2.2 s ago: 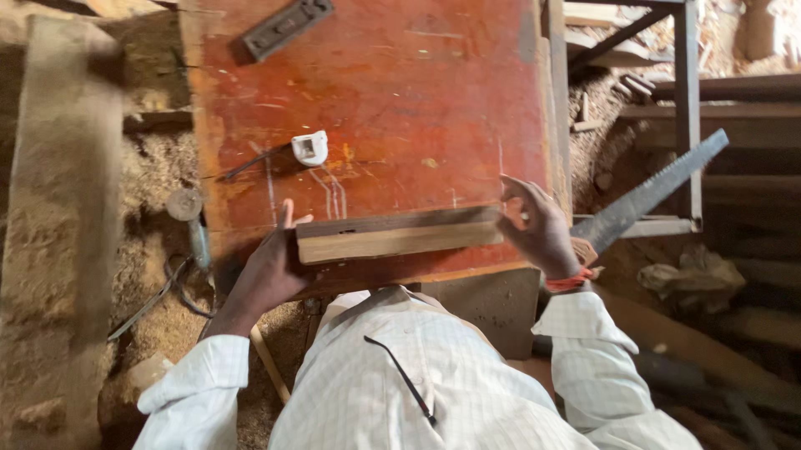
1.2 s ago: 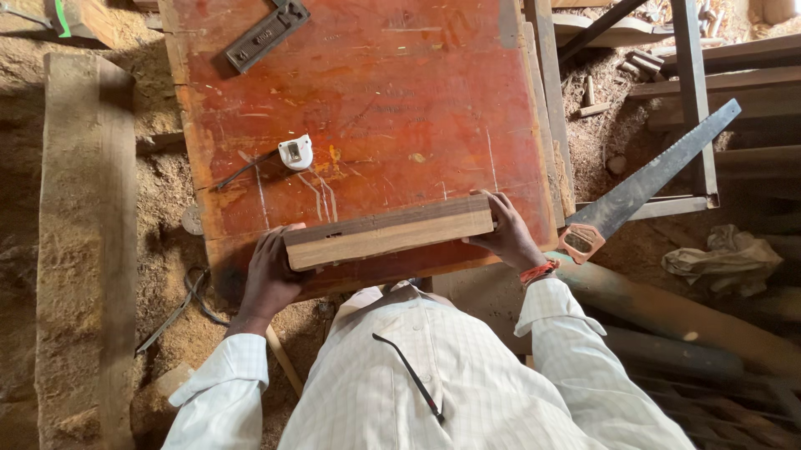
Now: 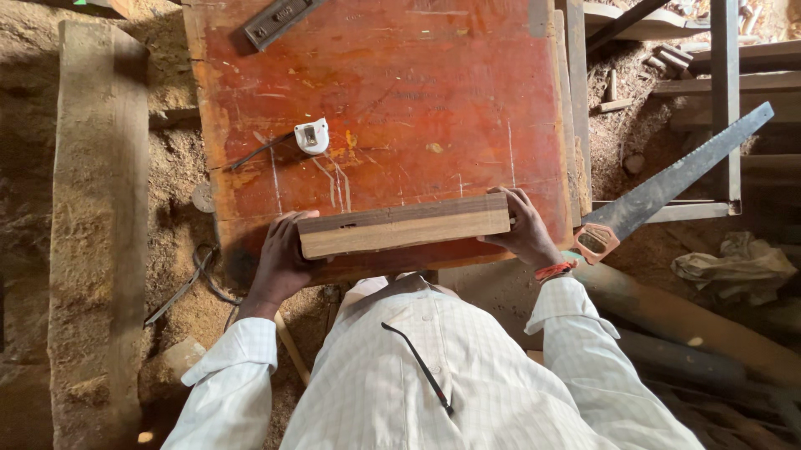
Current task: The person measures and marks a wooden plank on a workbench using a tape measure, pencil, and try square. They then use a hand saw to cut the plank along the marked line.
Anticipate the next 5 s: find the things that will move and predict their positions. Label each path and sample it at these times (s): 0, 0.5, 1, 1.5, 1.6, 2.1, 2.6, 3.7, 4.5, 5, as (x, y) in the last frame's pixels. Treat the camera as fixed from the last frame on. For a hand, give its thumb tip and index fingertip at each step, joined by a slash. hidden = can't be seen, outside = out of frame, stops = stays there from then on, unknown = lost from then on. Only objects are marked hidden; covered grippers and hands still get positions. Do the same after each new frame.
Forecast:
two-tone wooden block: (404, 226) (405, 226) (404, 224) (406, 224) (406, 225) (406, 225) (404, 222) (417, 223) (411, 208) (416, 188)
small white chalk stick: hidden hidden hidden hidden hidden hidden (552, 263) (489, 234) (486, 221) (485, 207)
left hand: (331, 257)/(313, 213) (332, 257)/(314, 212) (331, 261)/(316, 213) (334, 258)/(317, 212) (333, 258)/(317, 212) (333, 257)/(317, 209) (290, 217)/(285, 194) (398, 239)/(396, 189) (394, 223)/(388, 183) (401, 204)/(401, 167)
right hand: (478, 239)/(489, 193) (478, 237)/(489, 192) (478, 236)/(489, 193) (480, 238)/(491, 192) (480, 238)/(491, 192) (481, 236)/(491, 191) (549, 268)/(547, 249) (494, 234)/(493, 236) (486, 223)/(488, 223) (484, 209)/(487, 210)

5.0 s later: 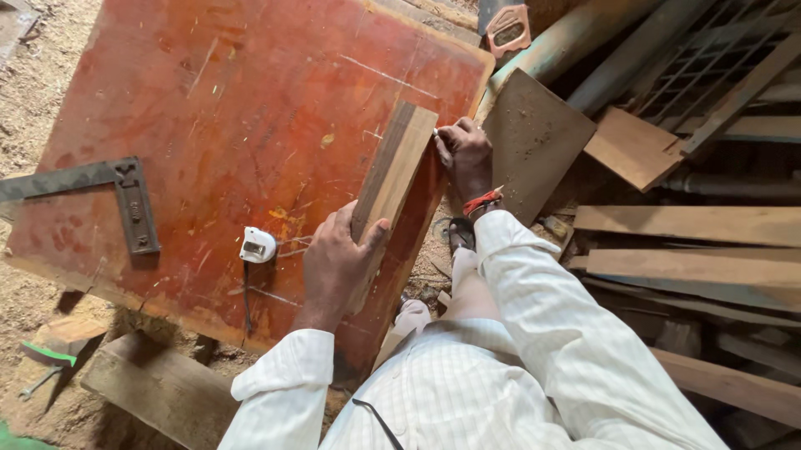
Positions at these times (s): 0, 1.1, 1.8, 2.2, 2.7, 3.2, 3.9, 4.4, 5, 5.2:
two-tone wooden block: (383, 198) (386, 201) (377, 200) (380, 204) (381, 209) (364, 257) (421, 232) stops
small white chalk stick: (436, 132) hidden hidden (458, 267) (584, 140) (562, 27) (448, 104) stops
left hand: (390, 222)/(357, 201) (385, 226)/(353, 207) (380, 224)/(350, 207) (393, 230)/(343, 194) (418, 228)/(342, 177) (411, 271)/(313, 247) (447, 250)/(398, 194) stops
right hand: (437, 135)/(439, 132) (389, 279)/(401, 278) (378, 305)/(380, 300) (462, 269)/(461, 262) (585, 142)/(590, 140) (565, 42)/(564, 33) (486, 143)/(444, 117) stops

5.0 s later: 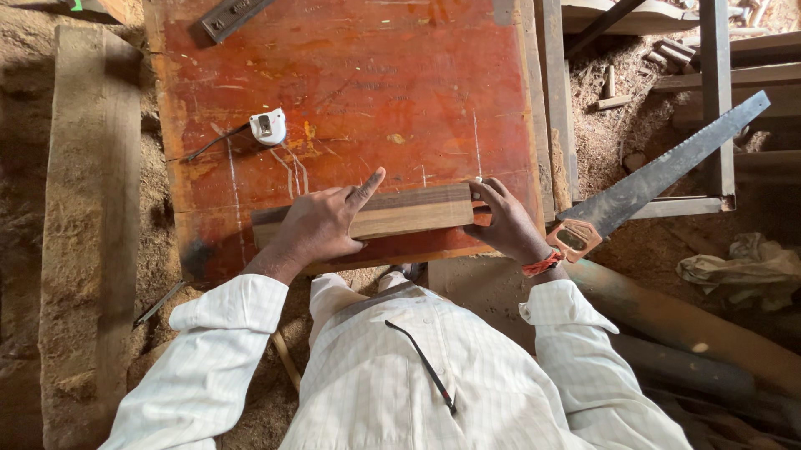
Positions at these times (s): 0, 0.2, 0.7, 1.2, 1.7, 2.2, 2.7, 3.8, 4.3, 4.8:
small white chalk stick: (478, 180) (478, 181) (468, 158) (458, 134) (431, 107) (474, 168) (458, 168) stops
left hand: (358, 240)/(380, 170) (358, 241)/(381, 170) (380, 256)/(365, 187) (315, 244)/(299, 219) (281, 244)/(225, 190) (277, 245)/(263, 207) (283, 247)/(267, 218) (285, 244)/(269, 207) stops
right hand: (464, 227)/(466, 182) (465, 228)/(465, 183) (515, 177)/(507, 163) (464, 140)/(463, 124) (443, 120)/(437, 118) (468, 227)/(459, 175) (447, 221)/(447, 183) stops

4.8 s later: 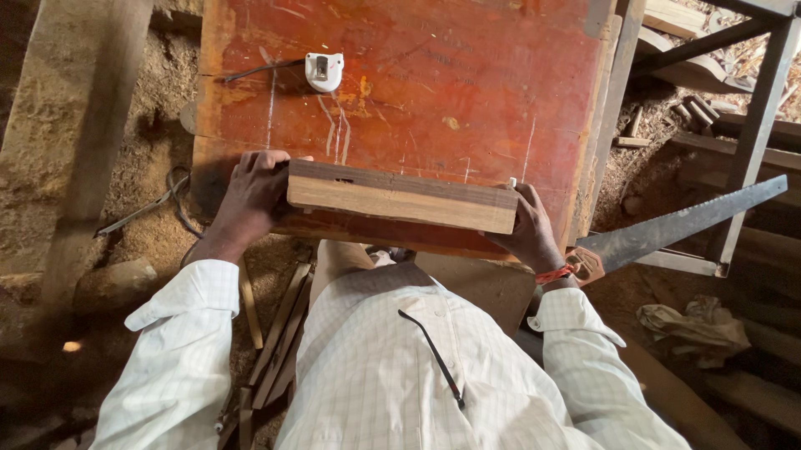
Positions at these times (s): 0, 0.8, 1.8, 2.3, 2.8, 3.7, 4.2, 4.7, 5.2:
two-tone wooden block: (402, 198) (414, 180) (416, 172) (414, 183) (415, 193) (428, 181) (338, 160) (177, 91) (192, 11)
small white chalk stick: (512, 183) (535, 143) (338, 138) (394, 146) (465, 162) (585, 151) (625, 268) (579, 243) (559, 269)
left hand: (306, 210)/(310, 162) (360, 238)/(377, 213) (395, 230)/(394, 199) (391, 240)/(390, 208) (385, 230)/(392, 217) (425, 230)/(423, 169) (353, 202)/(307, 143) (205, 103)/(130, 100) outside/(159, 1)
right hand: (481, 230)/(496, 190) (547, 148)/(549, 140) (354, 142)/(340, 137) (414, 154)/(399, 150) (488, 165)/(470, 163) (591, 166)/(592, 149) (635, 278)/(635, 261) (598, 243)/(584, 235) (368, 127)/(388, 88)

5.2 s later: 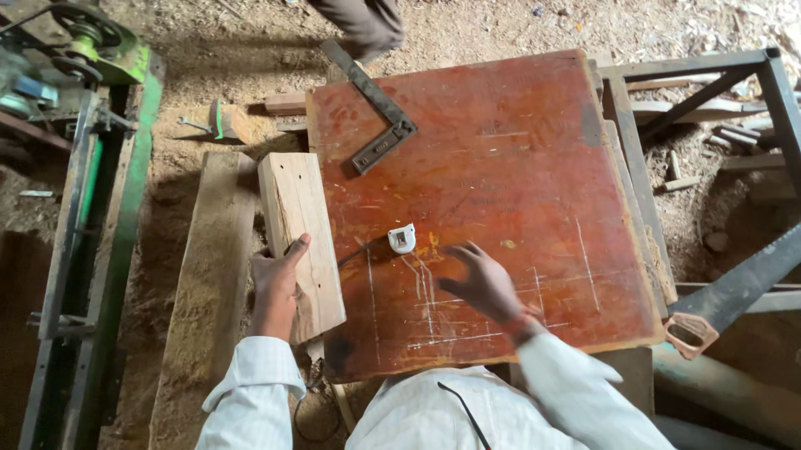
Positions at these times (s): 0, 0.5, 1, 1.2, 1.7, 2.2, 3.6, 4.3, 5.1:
two-tone wooden block: (300, 244) (304, 239) (307, 212) (309, 217) (304, 275) stops
white and blue tape measure: (402, 239) (484, 238) (646, 399) (574, 393) (500, 383) (444, 396) (433, 186) (434, 171) (434, 114)
small white chalk stick: (654, 358) (647, 392) (640, 431) (578, 421) hidden hidden hidden hidden hidden
left hand: (307, 235)/(278, 244) (317, 240)/(279, 243) (330, 221)/(274, 207) (333, 226)/(269, 198) (409, 322)/(407, 289) (470, 425)/(485, 372) (437, 199)/(441, 194) (438, 185)/(443, 178) (435, 126)/(436, 117)
right hand: (443, 285)/(448, 251) (473, 248)/(486, 236) (686, 407)/(656, 384) (613, 389)/(576, 376) (495, 386)/(506, 379) (475, 410)/(463, 397) (468, 326)/(475, 333) stops

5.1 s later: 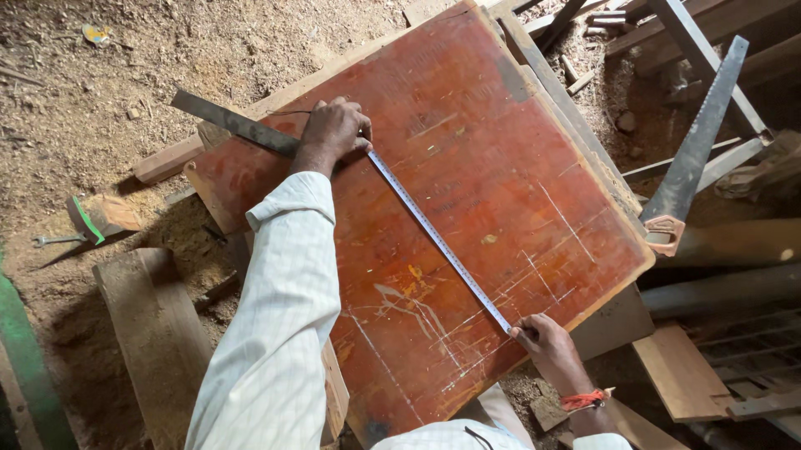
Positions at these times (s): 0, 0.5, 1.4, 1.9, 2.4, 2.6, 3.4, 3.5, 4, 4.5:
small white chalk stick: hidden hidden hidden (399, 189) (397, 152) (370, 154) (366, 148) (364, 148) (453, 186) (501, 273)
left hand: (370, 150)/(366, 140) (366, 141)/(367, 134) (367, 133)/(364, 131) (364, 132)/(363, 137) (364, 132)/(362, 136) (363, 130)/(362, 133) (363, 131)/(361, 133) (364, 129)/(361, 131) (359, 122)/(358, 130) (370, 164)/(368, 153)
right hand: (511, 330)/(520, 329) (516, 336)/(524, 335) (638, 339)/(637, 325) (402, 196)/(406, 179) (402, 156)/(402, 149) (374, 165)/(377, 155) (368, 158)/(372, 151) (367, 158)/(371, 153) (456, 192)/(458, 190) (501, 285)/(498, 272)

